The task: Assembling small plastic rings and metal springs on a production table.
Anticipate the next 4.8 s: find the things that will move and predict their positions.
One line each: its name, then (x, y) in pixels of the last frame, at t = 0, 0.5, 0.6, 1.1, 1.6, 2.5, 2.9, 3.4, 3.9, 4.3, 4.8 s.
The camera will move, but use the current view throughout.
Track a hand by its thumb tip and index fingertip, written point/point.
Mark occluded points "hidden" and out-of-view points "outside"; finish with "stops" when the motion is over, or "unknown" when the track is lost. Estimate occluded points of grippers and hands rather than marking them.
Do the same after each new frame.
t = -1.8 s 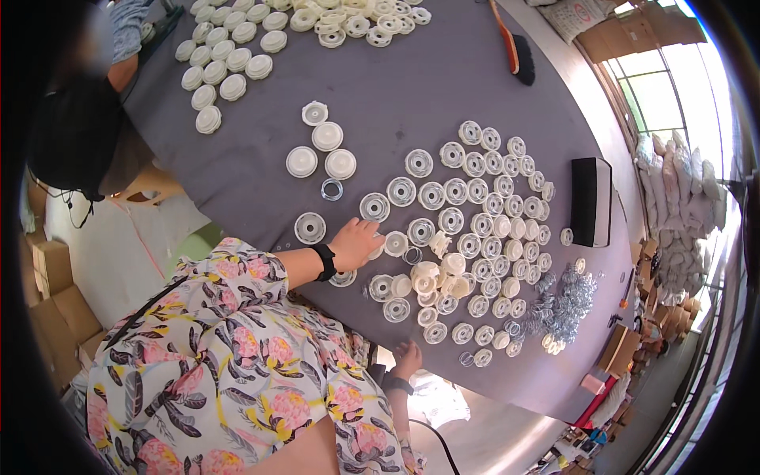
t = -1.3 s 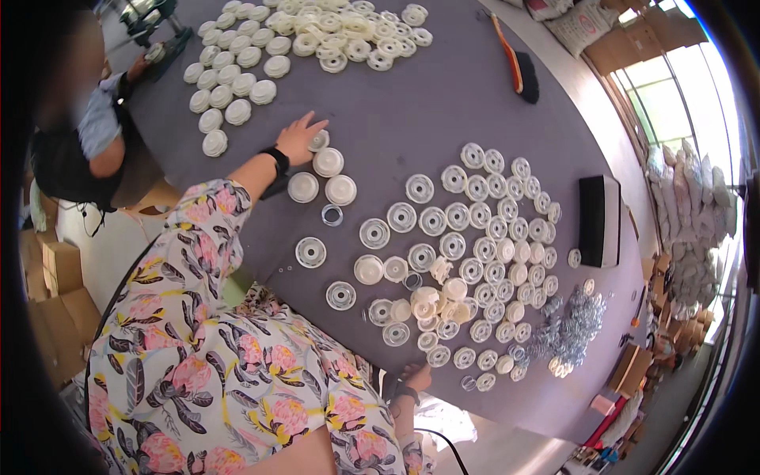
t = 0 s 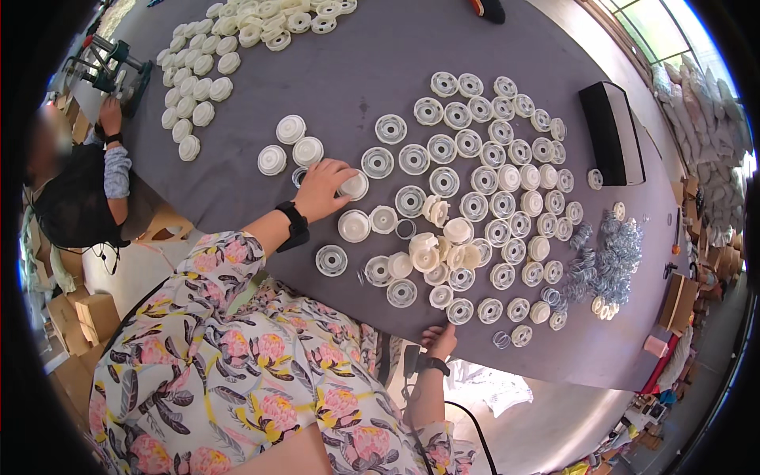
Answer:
metal coil spring: (406, 229) (406, 229) (406, 229) (408, 229) (303, 199) (302, 215) stops
white plastic cap: (399, 265) (399, 265) (399, 265) (399, 265) (399, 265) (402, 268) (367, 177) (379, 162) stops
white plastic cap: hidden hidden hidden hidden hidden hidden (412, 225) (412, 225) (414, 227) (410, 227) (378, 212)
left hand: (349, 194)/(352, 172) (305, 235)/(306, 207) (315, 230)/(317, 204) (395, 244)/(402, 233) (303, 212)/(299, 208) (395, 280)/(400, 255) (369, 193)/(366, 166) (371, 172)/(378, 149) (395, 240)/(410, 227) (388, 229)/(393, 222) (365, 209)/(365, 207)

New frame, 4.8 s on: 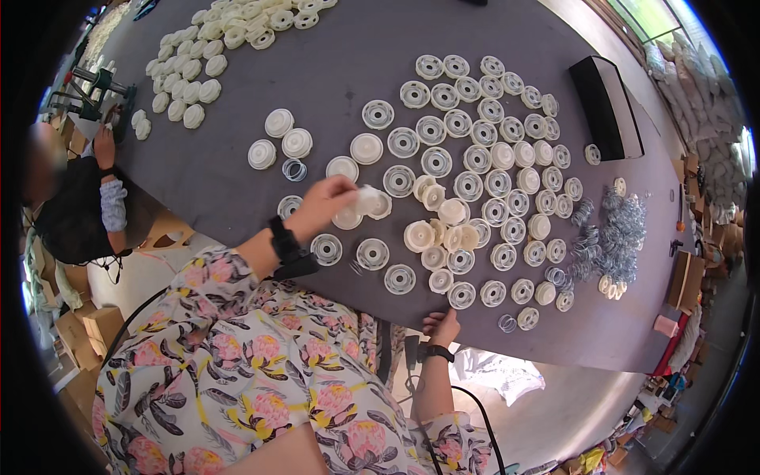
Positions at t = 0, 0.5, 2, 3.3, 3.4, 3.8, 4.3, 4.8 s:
white plastic cap: (369, 199) (318, 193) (320, 239) stops
left hand: (356, 198)/(356, 196) (318, 193)/(317, 176) (377, 235)/(377, 222) (358, 236)/(359, 235) (359, 238)/(359, 236) (354, 263)/(369, 248) (348, 262)/(363, 239) (366, 258)/(369, 236)
right hand: (454, 305)/(434, 315) (455, 304)/(437, 312) (468, 306)/(455, 314) (468, 302)/(454, 309) unknown

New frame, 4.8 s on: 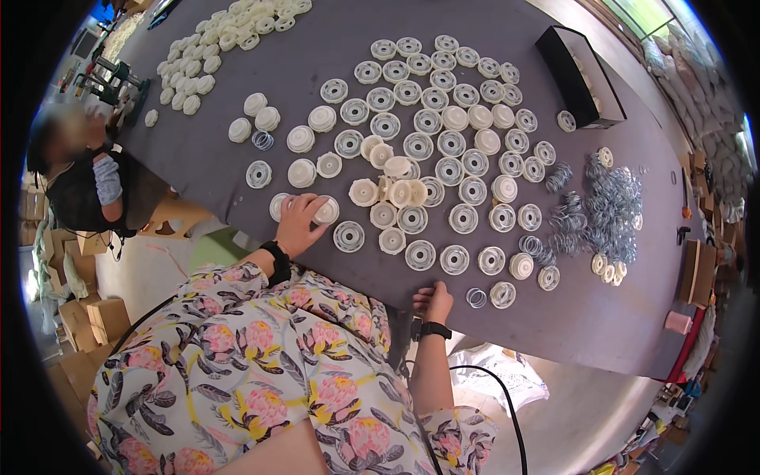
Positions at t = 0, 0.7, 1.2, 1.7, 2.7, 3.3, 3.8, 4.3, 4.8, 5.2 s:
white plastic cap: (324, 209) (327, 212) (362, 200) (349, 235) (355, 243) stops
white plastic cap: (363, 192) (363, 192) (363, 192) (363, 192) (361, 203) (353, 211) hidden hidden hidden (384, 218)
white plastic cap: (384, 215) (384, 215) (384, 215) (384, 215) (384, 215) (384, 215) (408, 218) (419, 220) (416, 219) (419, 231)
left hand: (324, 226)/(325, 201) (331, 221)/(331, 194) (360, 213)/(366, 183) (348, 244)/(351, 224) (357, 203)/(367, 181) (350, 215)/(350, 196) (402, 222)/(403, 213) (403, 232)/(411, 224) (402, 228)/(411, 211) (378, 211)/(378, 192)

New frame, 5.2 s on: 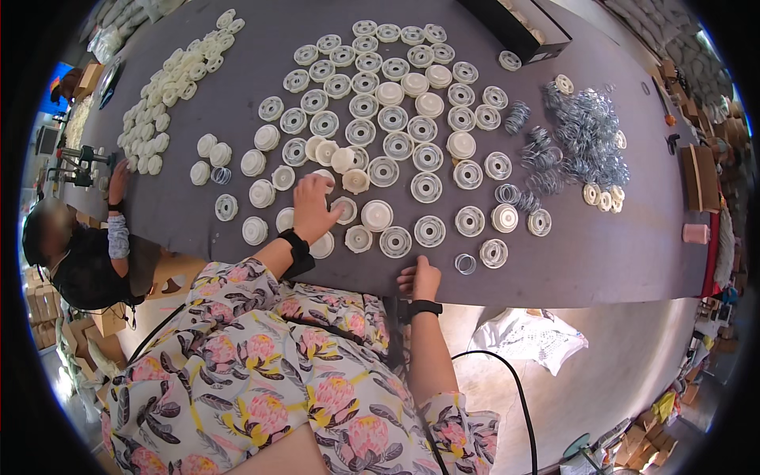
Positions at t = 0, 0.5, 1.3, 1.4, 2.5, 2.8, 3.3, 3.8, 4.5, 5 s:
white plastic cap: (359, 239) (359, 239) hidden hidden (361, 238) (367, 238) (429, 231) (431, 232) (428, 233) (398, 236)
white plastic cap: hidden (318, 203) (399, 244) (399, 244) (374, 250) stops
white plastic cap: (323, 179) (306, 172) stops
left hand: (340, 207)/(335, 188) (320, 213)/(319, 188) (384, 254)/(399, 234) (384, 255)/(399, 237) (354, 257)/(351, 244) (363, 245)/(361, 237) (426, 226)/(425, 228) (410, 238)/(433, 222) (416, 244)/(433, 222) (371, 237)/(375, 217)

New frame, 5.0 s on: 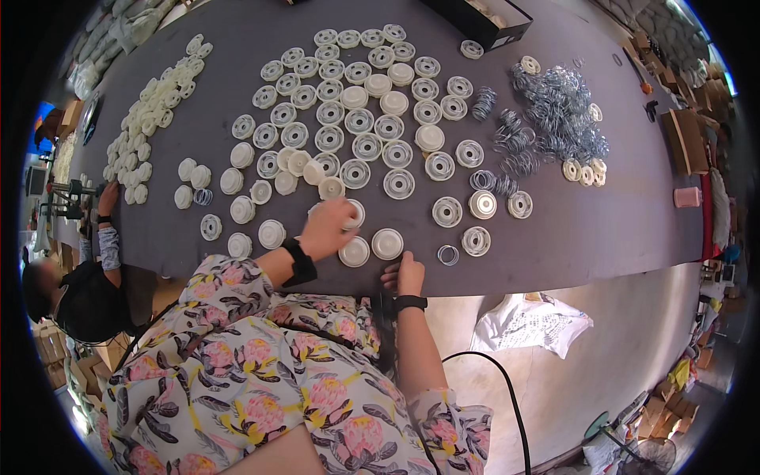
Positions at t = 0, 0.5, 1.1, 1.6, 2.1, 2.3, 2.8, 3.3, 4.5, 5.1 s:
white plastic cap: (261, 192) (261, 192) (261, 192) (261, 192) (264, 193) (265, 193) (258, 158) (260, 155) (249, 165) (249, 165)
white plastic cap: (316, 211) (320, 213) (357, 168) (351, 176) stops
white plastic cap: (285, 183) (285, 183) (285, 183) (285, 183) (285, 183) (285, 183) (285, 183) (285, 183) (259, 182) (248, 144)
left hand: (352, 236)/(355, 217) (321, 218)/(317, 205) (361, 176)/(357, 154) (345, 206)/(356, 179) (284, 176)/(272, 159) (275, 199)/(262, 176) (270, 160)/(257, 144) (274, 166)/(267, 148) (247, 176)/(258, 169) (252, 150)/(243, 136)
right hand: (407, 249)/(389, 269) (406, 244)/(398, 251) (416, 234)/(409, 244) (412, 234)/(406, 246) (417, 233)/(412, 245) (420, 232)/(415, 244) (421, 233)/(417, 245) stops

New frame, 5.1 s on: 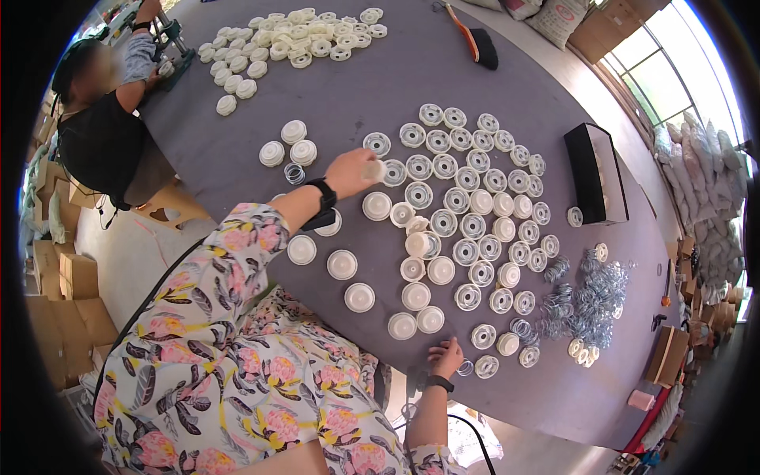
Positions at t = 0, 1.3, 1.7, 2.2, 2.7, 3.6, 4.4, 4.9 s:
white plastic cap: (374, 170) (389, 172) stops
thick metal coil spring: (294, 173) (338, 210) (379, 268) stops
white plastic cap: (401, 214) (401, 214) (401, 214) (393, 201) (379, 240) (382, 147) (374, 147) (374, 147)
white plastic cap: hidden hidden hidden hidden hidden hidden (277, 183) (283, 201)
left hand: (372, 178)/(373, 157) (339, 218)/(331, 199) (389, 249)/(392, 230) (391, 211)/(391, 200) (373, 248)/(387, 231) (384, 166)/(389, 152) (286, 194)/(282, 174) (284, 208)/(283, 188)

